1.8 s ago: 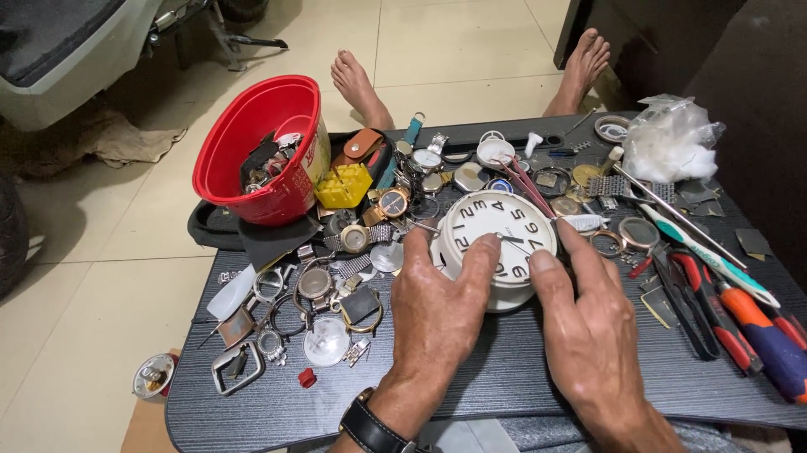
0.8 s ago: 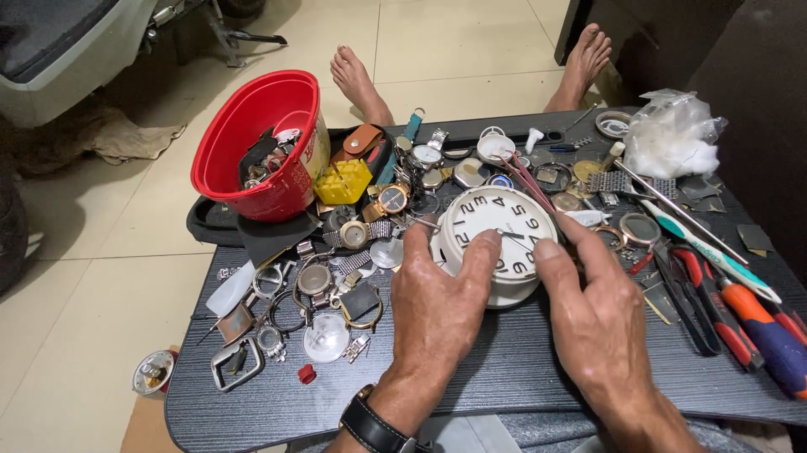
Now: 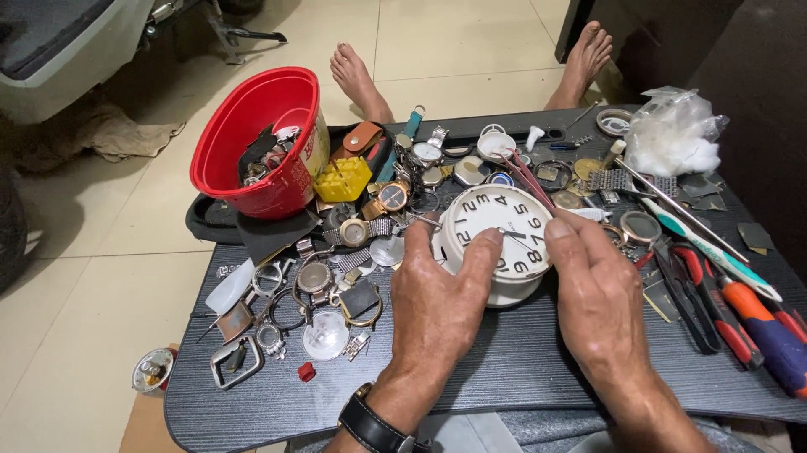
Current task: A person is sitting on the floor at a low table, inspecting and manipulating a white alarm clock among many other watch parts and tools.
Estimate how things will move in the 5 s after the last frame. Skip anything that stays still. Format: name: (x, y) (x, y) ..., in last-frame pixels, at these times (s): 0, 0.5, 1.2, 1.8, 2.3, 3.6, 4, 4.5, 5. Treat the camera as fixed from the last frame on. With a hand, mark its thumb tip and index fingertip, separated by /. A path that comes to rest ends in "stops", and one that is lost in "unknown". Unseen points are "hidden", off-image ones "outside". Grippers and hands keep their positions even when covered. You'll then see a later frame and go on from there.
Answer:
white alarm clock: (497, 240) (495, 238) (499, 240) (503, 242) (509, 249) (508, 237) (497, 235) (488, 224) (497, 230)
left hand: (489, 241)/(445, 223) (477, 240)/(436, 217) (472, 242)/(445, 215) (464, 248)/(458, 213) (470, 250)/(461, 213) (492, 252)/(446, 219) (475, 249)/(441, 229) (474, 239)/(433, 215) (471, 245)/(430, 209)
right hand: (560, 233)/(555, 219) (573, 231)/(547, 214) (607, 208)/(555, 219) (576, 221)/(555, 210) (580, 231)/(549, 219) (566, 227)/(540, 203) (569, 231)/(543, 206) (558, 227)/(532, 194) (568, 231)/(540, 200)

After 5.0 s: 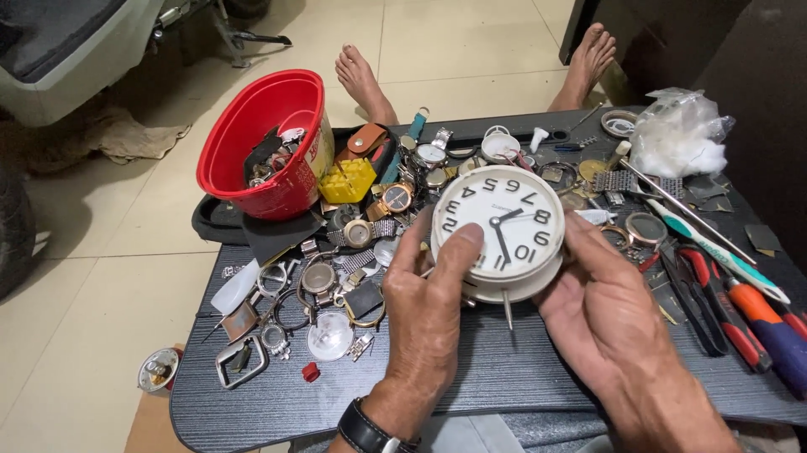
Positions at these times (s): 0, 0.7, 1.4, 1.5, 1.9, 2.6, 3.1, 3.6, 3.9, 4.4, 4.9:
white alarm clock: (498, 230) (512, 236) (506, 234) (517, 243) (506, 237) (486, 228) (481, 226) (485, 228) (493, 233) (489, 230) (496, 236)
left hand: (472, 245)/(431, 209) (502, 263)/(445, 206) (486, 255)/(446, 204) (506, 269)/(455, 210) (493, 259)/(449, 201) (470, 245)/(433, 207) (462, 242)/(427, 204) (466, 246)/(428, 209) (479, 248)/(433, 208) (472, 247)/(434, 207) (480, 253)/(442, 207)
right hand: (569, 231)/(541, 200) (587, 213)/(551, 197) (576, 221)/(542, 205) (586, 213)/(549, 202) (577, 215)/(543, 200) (558, 223)/(522, 188) (554, 220)/(518, 193) (562, 214)/(525, 197) (564, 210)/(536, 202) stops

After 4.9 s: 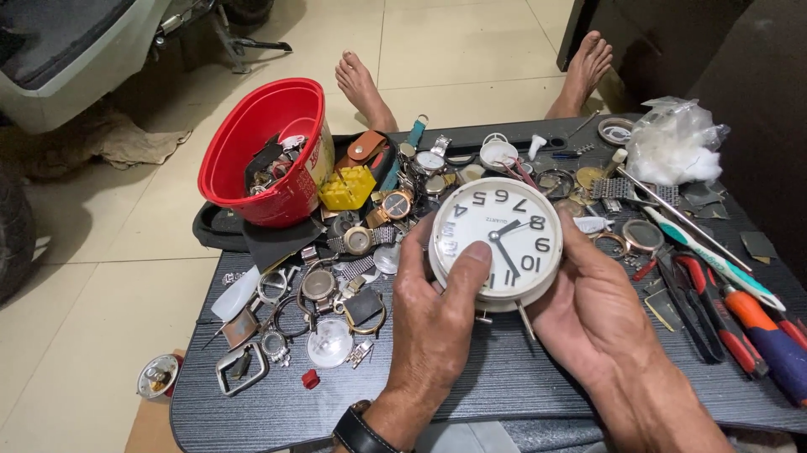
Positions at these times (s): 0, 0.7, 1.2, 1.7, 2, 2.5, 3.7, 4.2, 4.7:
white alarm clock: (496, 242) (482, 233) (490, 232) (485, 231) (511, 236) (492, 227) (505, 245) stops
left hand: (480, 258)/(442, 212) (462, 246)/(429, 216) (474, 245)/(432, 213) (469, 245)/(429, 213) (487, 248)/(450, 230) (472, 248)/(438, 213) (474, 253)/(442, 216) (478, 256)/(447, 219) (470, 253)/(448, 215)
right hand: (567, 217)/(536, 206) (552, 226)/(520, 200) (564, 213)/(519, 194) (554, 231)/(523, 199) (582, 205)/(553, 196) (571, 212)/(525, 199) (602, 209)/(573, 198) (569, 224)/(539, 217) (575, 224)/(547, 214)

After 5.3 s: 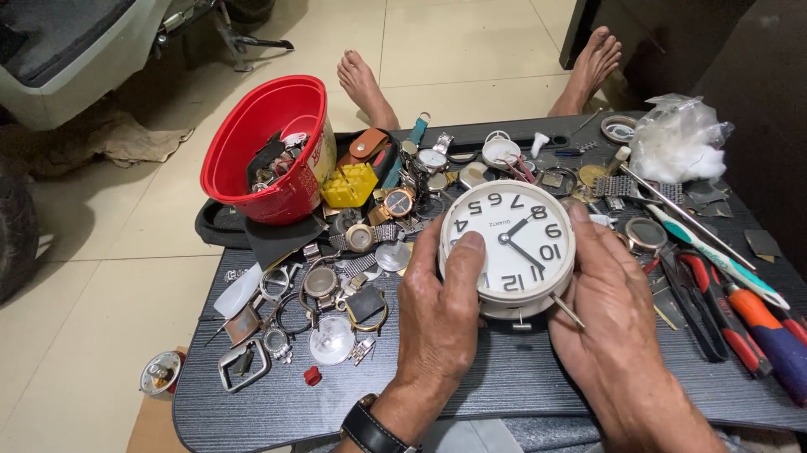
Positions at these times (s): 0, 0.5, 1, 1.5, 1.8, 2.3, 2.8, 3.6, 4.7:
white alarm clock: (507, 245) (508, 250) (513, 252) (506, 249) (516, 257) (517, 258) (501, 247) (493, 232) (513, 248)
left hand: (472, 245)/(453, 214) (474, 252)/(451, 214) (477, 254)/(458, 214) (466, 250)/(453, 217) (478, 259)/(463, 217) (479, 261)/(464, 218) (458, 249)/(458, 216) (465, 246)/(440, 214) (495, 267)/(464, 226)
right hand: (585, 215)/(556, 215) (575, 225)/(556, 213) (585, 210)/(548, 212) (574, 240)/(541, 210) (574, 213)/(544, 211) (586, 212)/(556, 212) (582, 244)/(548, 225) (569, 221)/(545, 205) (581, 214)/(553, 206)

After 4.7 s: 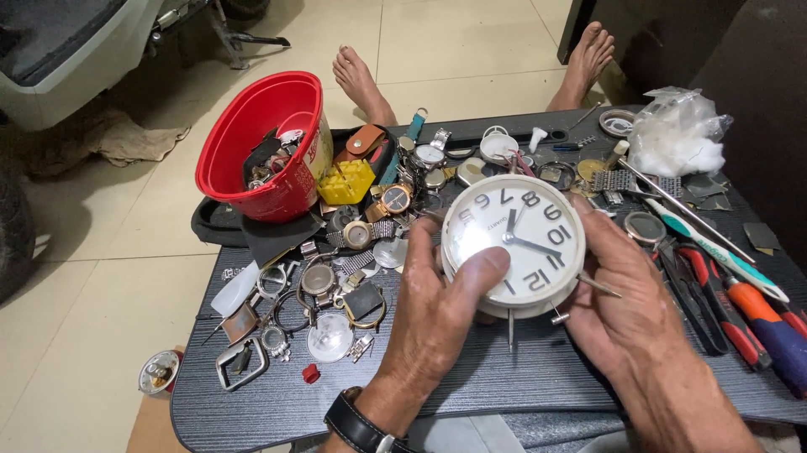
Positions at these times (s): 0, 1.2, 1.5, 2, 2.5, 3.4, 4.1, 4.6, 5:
white alarm clock: (513, 243) (522, 259) (498, 245) (495, 242) (505, 233) (496, 242) (514, 256) (521, 262) (510, 256)
left hand: (495, 262)/(463, 221) (490, 259)/(485, 215) (460, 245)/(472, 227) (461, 242)/(456, 216) (496, 244)/(461, 208) (465, 237)/(458, 218) (480, 246)/(473, 216) (491, 253)/(479, 214) (476, 247)/(473, 218)
right hand: (582, 208)/(554, 200) (579, 210)/(544, 212) (570, 238)/(546, 207) (567, 234)/(537, 201) (583, 220)/(556, 189) (572, 225)/(548, 207) (577, 210)/(553, 208) (575, 208)/(539, 214) (586, 225)/(556, 221)

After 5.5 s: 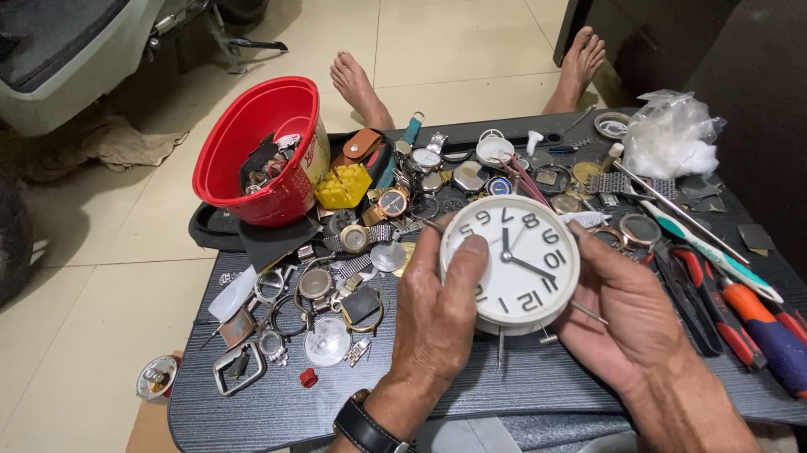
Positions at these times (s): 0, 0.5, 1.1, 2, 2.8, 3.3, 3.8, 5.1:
white alarm clock: (509, 262) (507, 263) (494, 251) (497, 247) (494, 249) (490, 244) (487, 243) (484, 240)
left hand: (475, 249)/(469, 217) (469, 251)/(471, 222) (453, 242)/(466, 243) (458, 238)/(466, 242) (457, 237)/(464, 246) (451, 233)/(458, 246) (448, 234)/(456, 247) (447, 228)/(451, 239)
right hand: (579, 235)/(549, 229) (575, 241)/(540, 224) (571, 252)/(539, 233) (571, 214)/(546, 218) (567, 240)/(539, 213) (563, 247)/(542, 212) (567, 239)/(544, 219) (555, 219)/(543, 213)

